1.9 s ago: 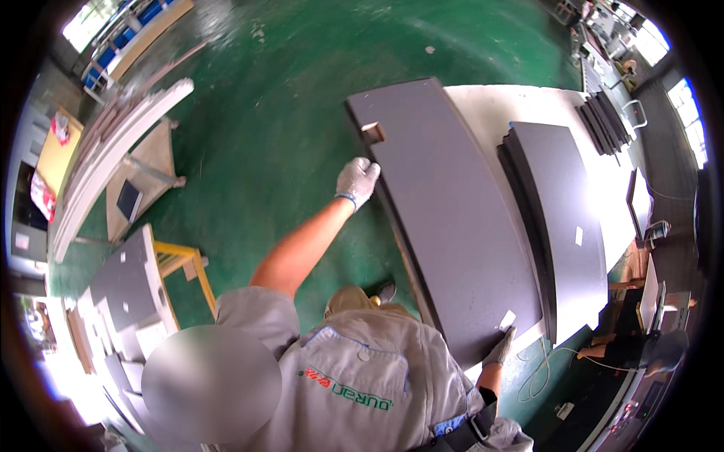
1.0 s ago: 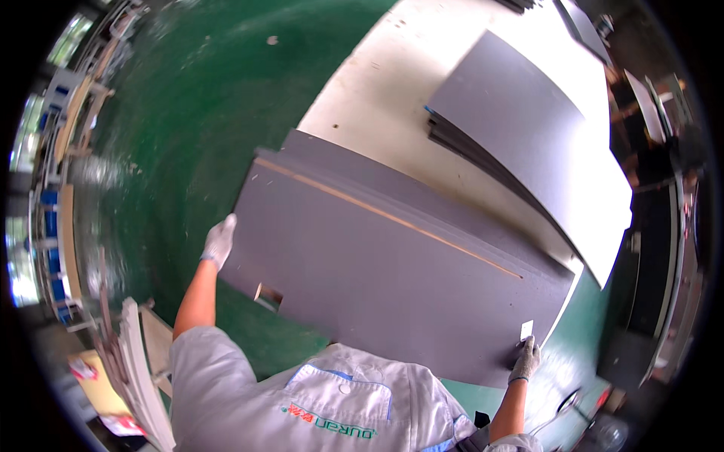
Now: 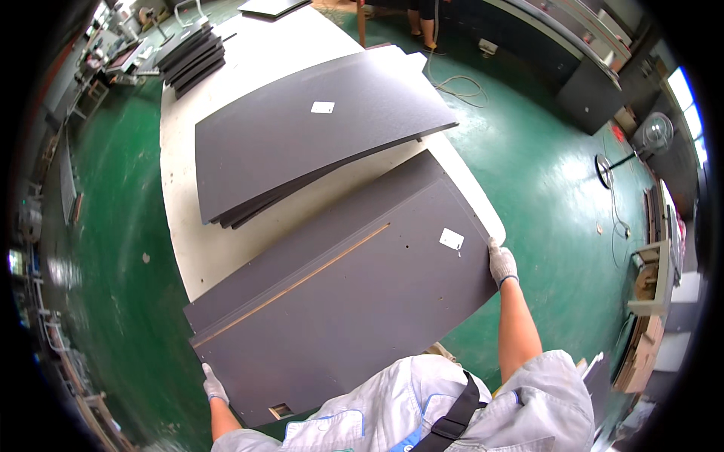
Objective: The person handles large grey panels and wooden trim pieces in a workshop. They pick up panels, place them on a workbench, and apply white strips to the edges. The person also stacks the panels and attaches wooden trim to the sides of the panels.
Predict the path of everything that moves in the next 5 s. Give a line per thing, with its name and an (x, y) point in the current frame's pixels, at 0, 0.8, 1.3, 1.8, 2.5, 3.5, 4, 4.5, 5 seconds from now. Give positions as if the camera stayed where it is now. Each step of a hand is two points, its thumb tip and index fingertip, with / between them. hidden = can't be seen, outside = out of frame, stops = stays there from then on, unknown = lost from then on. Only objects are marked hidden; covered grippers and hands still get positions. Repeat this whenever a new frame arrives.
stack of large grey notched panels: (345, 305) (319, 316) (336, 301) (428, 313) (590, 332) (585, 382) (592, 398) (584, 407) (583, 412)
left hand: (203, 361)/(215, 368) (140, 347)/(146, 331) (167, 335)/(164, 328) (272, 251)/(269, 239) (548, 163)/(531, 153) (611, 385)/(613, 371) (599, 407)/(601, 399) (589, 419)/(585, 418) (596, 418)/(589, 417)
right hand: (489, 234)/(493, 249) (530, 232)/(517, 223) (512, 217)/(504, 212) (550, 263)/(523, 273) (605, 391)/(585, 391) (517, 400)/(501, 384) (577, 370)/(569, 351) (586, 377)/(582, 358) (587, 372)/(583, 359)

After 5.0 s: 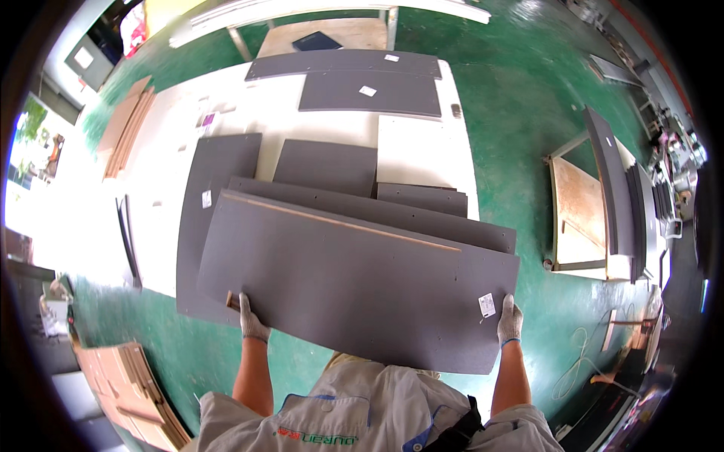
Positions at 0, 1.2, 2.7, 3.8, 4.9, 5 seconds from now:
left hand: (242, 294)/(253, 287) (238, 294)/(250, 287) (498, 129)/(479, 123) (460, 18)/(456, 20) (493, 69)/(496, 76) (488, 56)/(490, 61)
right hand: (509, 294)/(501, 304) (512, 260)/(503, 274) (567, 212)/(568, 215) (510, 44)/(514, 45) outside/(458, 0) outside

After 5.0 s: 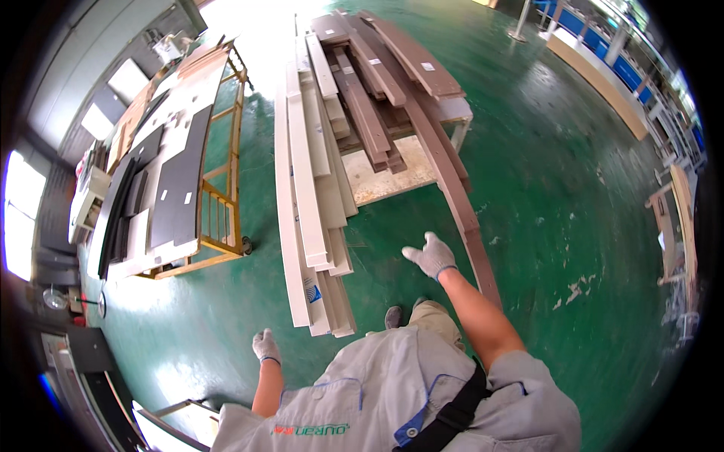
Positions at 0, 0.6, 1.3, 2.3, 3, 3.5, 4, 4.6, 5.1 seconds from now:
bundle of brown trim strips: (362, 107) (362, 107) (366, 114) (371, 110) (398, 97) (217, 301) (176, 396) (107, 366) (100, 260)
left hand: (268, 330)/(269, 335) (279, 368)/(275, 370) (275, 347)/(270, 347) (335, 203)/(328, 193) (432, 135)/(438, 138) (162, 319)/(176, 293) (155, 410)/(159, 396) (109, 361)/(114, 359) (92, 277)/(97, 274)
right hand: (407, 250)/(431, 234) (383, 160)/(396, 141) (397, 148)/(387, 157) (397, 175)/(412, 164) (448, 193)/(463, 166) (362, 309)/(363, 266) (212, 364)/(208, 331) (144, 363)/(146, 346) (114, 310)/(120, 298)

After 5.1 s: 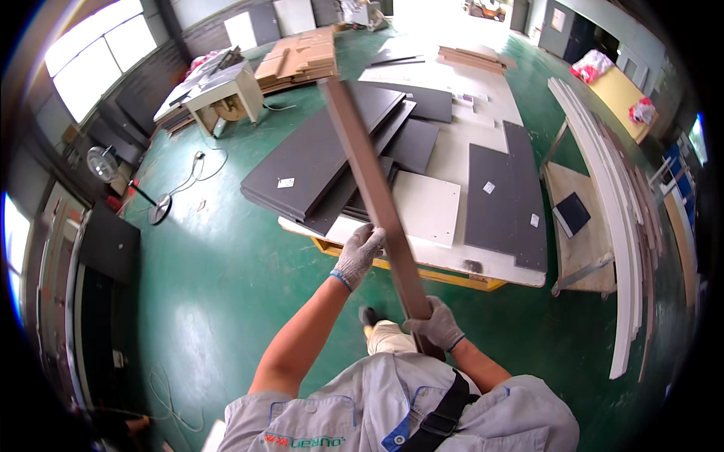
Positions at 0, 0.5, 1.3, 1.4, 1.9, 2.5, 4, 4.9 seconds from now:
bundle of brown trim strips: (379, 203) (438, 214) (445, 205) stops
medium grey panel with white label: (419, 102) (419, 102) (419, 102) (419, 102) (419, 102) (395, 105) (403, 64) (406, 66)
white strip with purple label: hidden hidden hidden hidden (409, 84) (409, 84) (409, 84) (393, 63)
left hand: (378, 232)/(378, 228) (218, 333)/(219, 333) (217, 154)/(216, 157) (210, 181)/(211, 180) (258, 135)/(257, 137) (362, 93)/(359, 95) (371, 63)/(373, 63) (366, 82)/(365, 86)
right hand: (408, 321)/(421, 300) (406, 249)/(418, 253) (345, 166)/(368, 174) (351, 156)/(368, 161) (354, 130)/(367, 134) (337, 108)/(342, 111) (363, 90)/(365, 98) (349, 76)/(354, 86)

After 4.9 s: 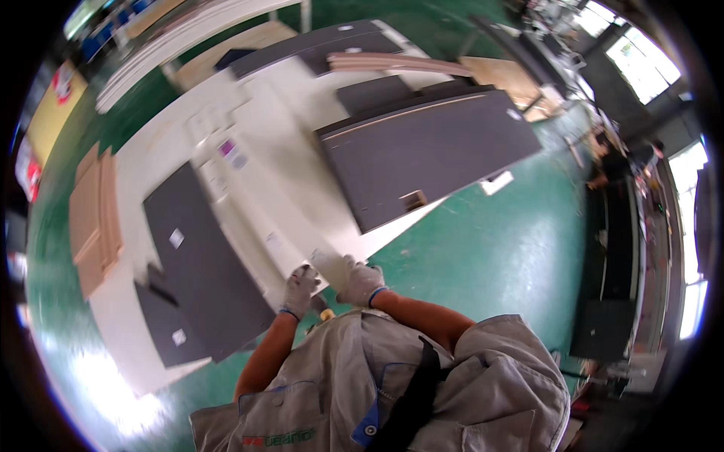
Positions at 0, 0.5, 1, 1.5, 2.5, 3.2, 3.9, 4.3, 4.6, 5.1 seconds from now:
long white strip: (303, 169) (303, 169) (301, 184) (304, 184) (430, 180) (418, 185) (398, 130) (407, 140) (411, 142) (404, 155)
white strip with purple label: (266, 209) (275, 212) (241, 206) stops
left hand: (312, 271)/(315, 273) (281, 243)/(280, 243) (322, 274)/(317, 270) (324, 276)/(319, 273) (356, 167)/(360, 165) (337, 181)/(322, 188) (293, 143)/(294, 148) (292, 166)/(287, 179) (299, 146)/(293, 156) (300, 153)/(277, 164)
right hand: (341, 296)/(351, 262) (377, 286)/(377, 276) (367, 254)/(379, 243) (356, 284)/(360, 267) (555, 165)/(553, 166) (519, 125)/(532, 125) (492, 86)/(499, 84) (485, 88)/(493, 89) (490, 90)/(497, 89) (446, 74)/(444, 59)

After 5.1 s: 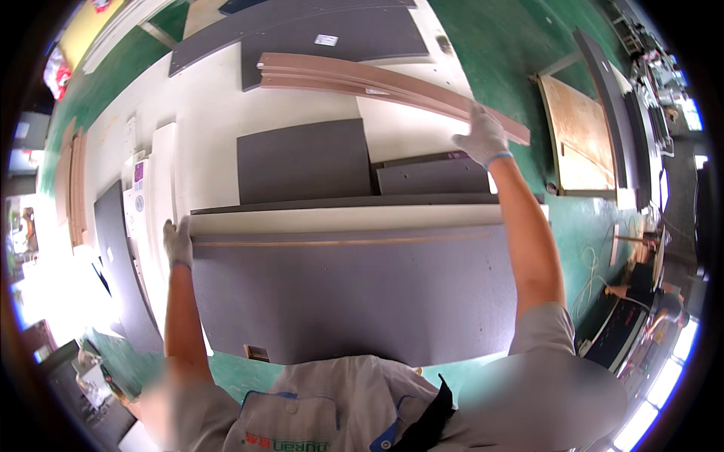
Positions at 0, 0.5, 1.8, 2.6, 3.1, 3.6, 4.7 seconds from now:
stack of large grey notched panels: (356, 294) (342, 295) (334, 303) (373, 297) (377, 308) (344, 284) outside
bundle of brown trim strips: (396, 88) (386, 95) (333, 216) (364, 220) (375, 232) (345, 225) outside
long white strip: (356, 218) (336, 218) (336, 218) (201, 236) (198, 243) (210, 220) outside
large plain grey panel: (356, 201) (356, 201) hidden hidden (388, 205) hidden hidden
left hand: (188, 219)/(172, 220) (278, 353)/(282, 351) (281, 341)/(292, 327) (284, 357)/(294, 341) (260, 357)/(266, 340) (281, 349)/(289, 336) outside
right hand: (465, 135)/(479, 102) (425, 118)/(428, 93) (351, 212)/(370, 201) (490, 202)/(498, 194) (510, 210)/(521, 191) (480, 201)/(495, 192) (273, 449)/(265, 425)

